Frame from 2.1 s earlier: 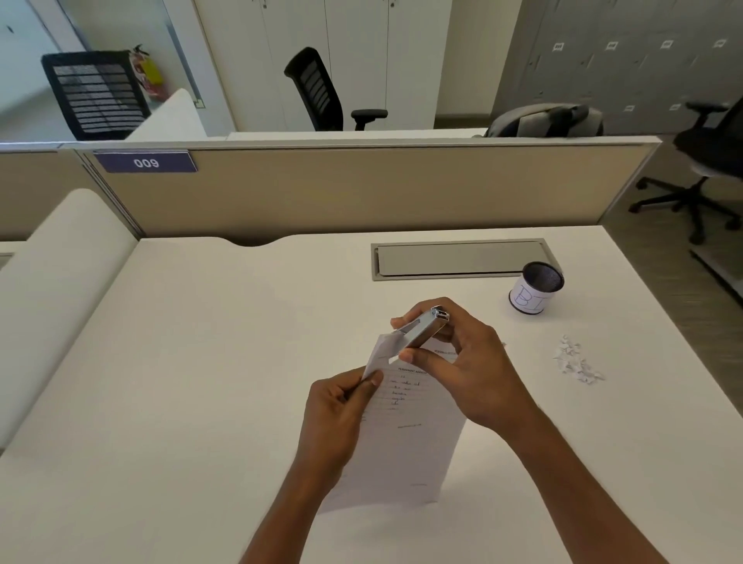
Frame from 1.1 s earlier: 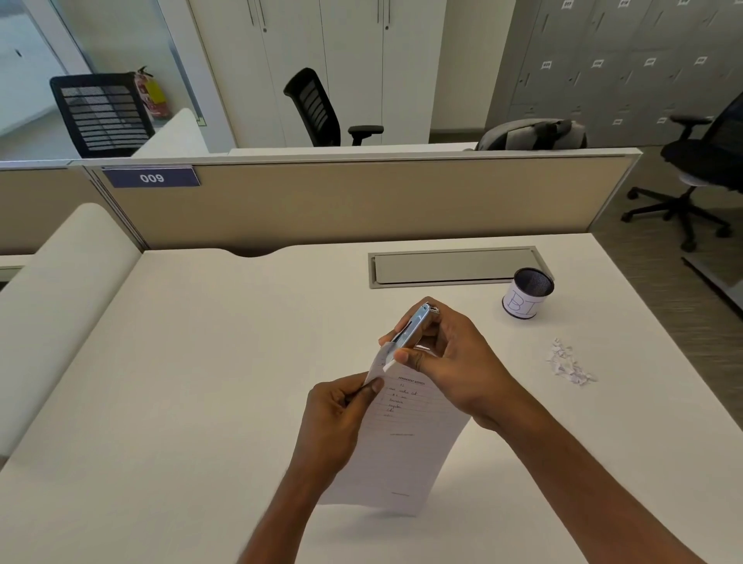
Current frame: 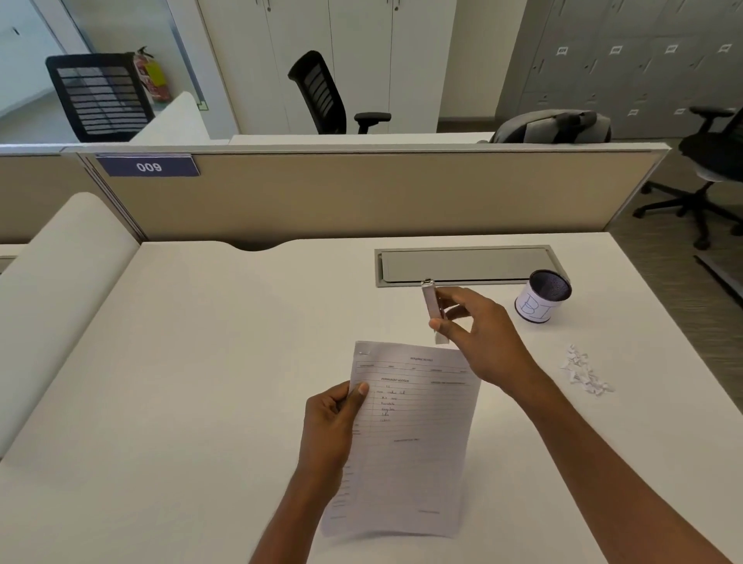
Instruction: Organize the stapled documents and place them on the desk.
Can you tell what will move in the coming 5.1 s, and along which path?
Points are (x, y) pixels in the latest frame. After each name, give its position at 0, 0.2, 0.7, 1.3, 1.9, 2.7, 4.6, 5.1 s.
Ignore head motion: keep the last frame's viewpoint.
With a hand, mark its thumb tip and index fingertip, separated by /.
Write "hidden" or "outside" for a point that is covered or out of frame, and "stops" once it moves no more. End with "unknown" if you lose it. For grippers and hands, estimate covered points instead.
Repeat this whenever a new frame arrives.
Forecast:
stapled paper forms: (404, 440) (400, 437) (398, 426) (395, 424) (403, 388) (448, 402) (324, 463) (347, 462)
small silver stapler: (434, 308) (430, 309) (423, 303) (418, 311) (427, 309) stops
left hand: (364, 385)/(380, 391) (358, 383)/(373, 389) (361, 373)/(373, 377) (356, 373)/(368, 375) (351, 354)/(365, 353) (357, 313)/(371, 319) unknown
right hand: (432, 319)/(430, 294) (434, 324)/(430, 307) (439, 311)/(431, 311) (432, 318)/(423, 311) (454, 347)/(431, 349) (508, 370)/(490, 362) (383, 401)/(405, 316) (399, 403)/(405, 337)

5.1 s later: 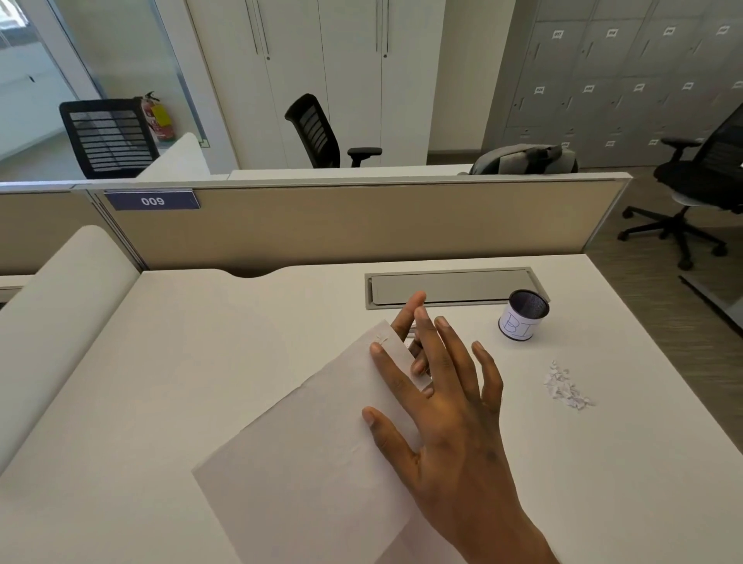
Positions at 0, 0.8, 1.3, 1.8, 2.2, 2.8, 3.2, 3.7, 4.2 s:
stapled paper forms: (325, 459) (412, 380) (376, 378) (361, 398) (318, 415) (308, 382) (309, 330) (310, 313) (308, 311)
right hand: (373, 405)/(378, 346) (448, 389)/(447, 369) (417, 380)/(409, 370) (395, 417)/(393, 406) (348, 423)/(348, 414) (352, 400)/(355, 392) (354, 345)/(354, 341) (352, 332)/(350, 325) (353, 336)/(357, 330)

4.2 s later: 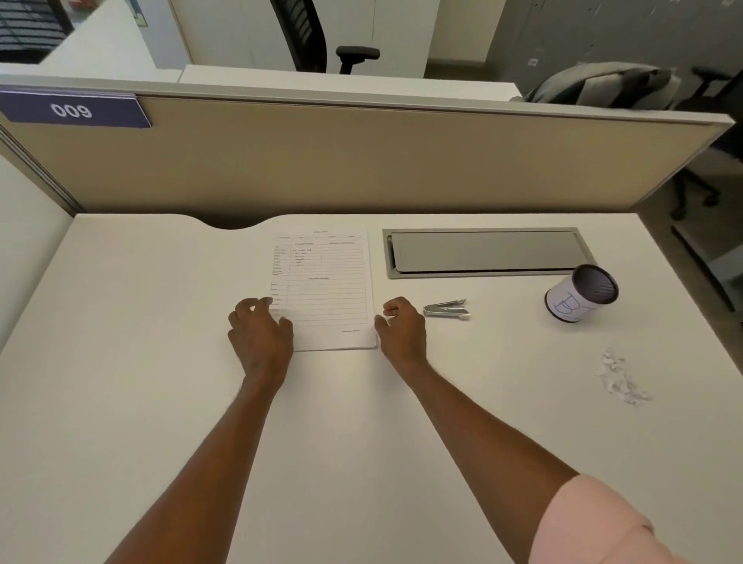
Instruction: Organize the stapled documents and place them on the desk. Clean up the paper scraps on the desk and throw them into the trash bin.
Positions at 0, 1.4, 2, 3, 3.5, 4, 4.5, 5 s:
white paper scraps: (621, 379) (621, 379) (611, 376) (615, 278) (617, 375) (617, 375) (614, 380) (603, 384)
left hand: (281, 323)/(268, 304) (559, 399)/(538, 368) stops
right hand: (381, 320)/(385, 312) (642, 418)/(664, 386) (638, 406)/(635, 398) (624, 279)/(621, 275) (598, 282)/(588, 277) (636, 325)/(618, 321) (622, 377)/(609, 364) (625, 388)/(619, 392)

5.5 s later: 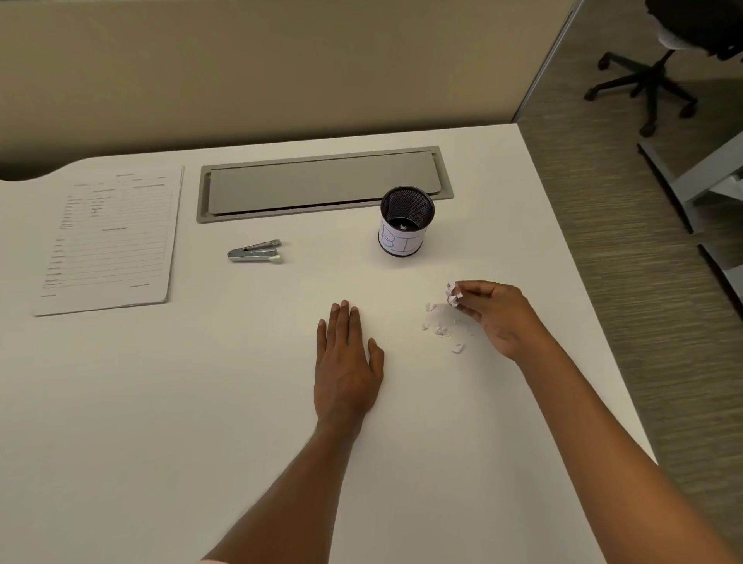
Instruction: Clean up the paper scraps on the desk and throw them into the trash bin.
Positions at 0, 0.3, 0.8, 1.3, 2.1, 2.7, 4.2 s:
white paper scraps: (453, 295) (436, 239) (405, 208) (443, 329) (443, 329) (445, 323) (434, 234)
right hand: (454, 299)/(451, 289) (437, 240)/(432, 232) (410, 202)/(407, 198) (420, 204)/(412, 206) (458, 370)/(479, 337) (450, 331)/(473, 305) (434, 227)/(432, 221)

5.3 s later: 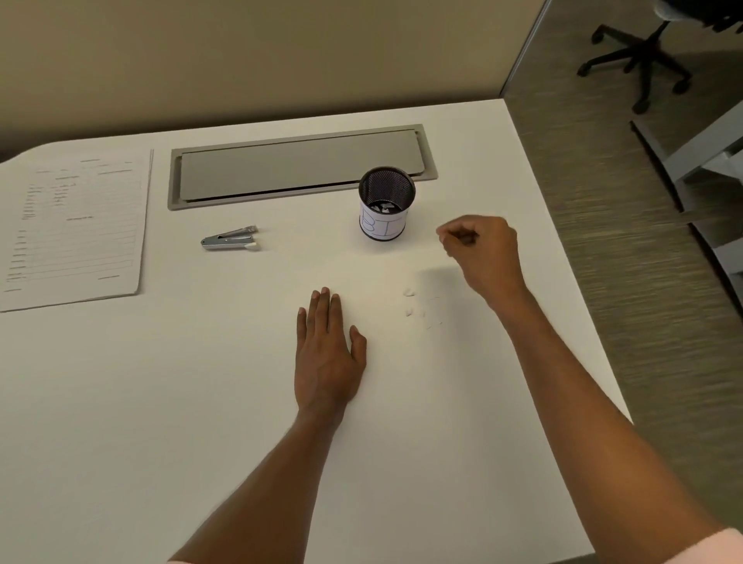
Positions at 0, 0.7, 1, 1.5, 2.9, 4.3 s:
white paper scraps: (410, 303) (410, 303) (410, 303) (410, 303) (410, 303) (426, 336)
right hand: (446, 237)/(440, 235) (436, 301)/(439, 304) (444, 307)/(440, 311) (460, 283)/(448, 279) (441, 315)/(447, 302) (459, 357)/(435, 347)

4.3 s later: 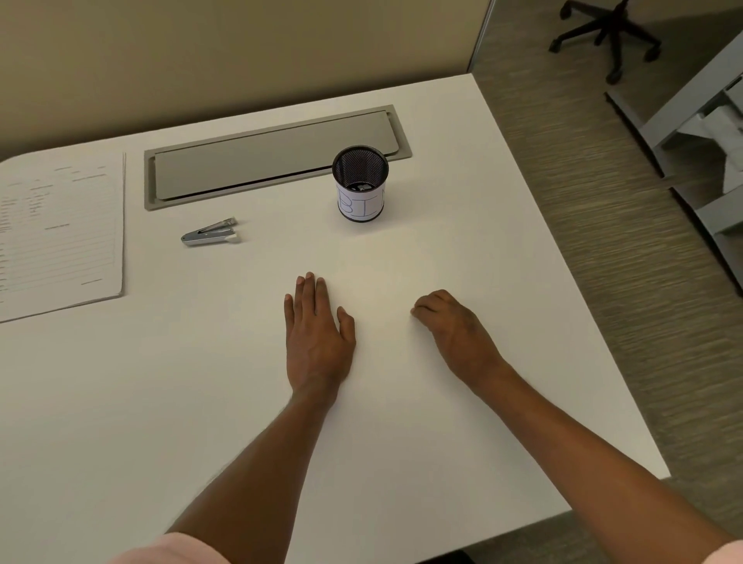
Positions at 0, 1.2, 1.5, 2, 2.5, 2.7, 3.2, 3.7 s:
white paper scraps: (414, 312) (361, 164) (361, 187) stops
right hand: (447, 327)/(423, 320) (367, 154)/(358, 153) (370, 146)/(362, 148) (406, 154)/(401, 148) (456, 289)/(454, 279) (455, 286)/(450, 283) (430, 243)/(429, 247) (371, 159)/(359, 157)

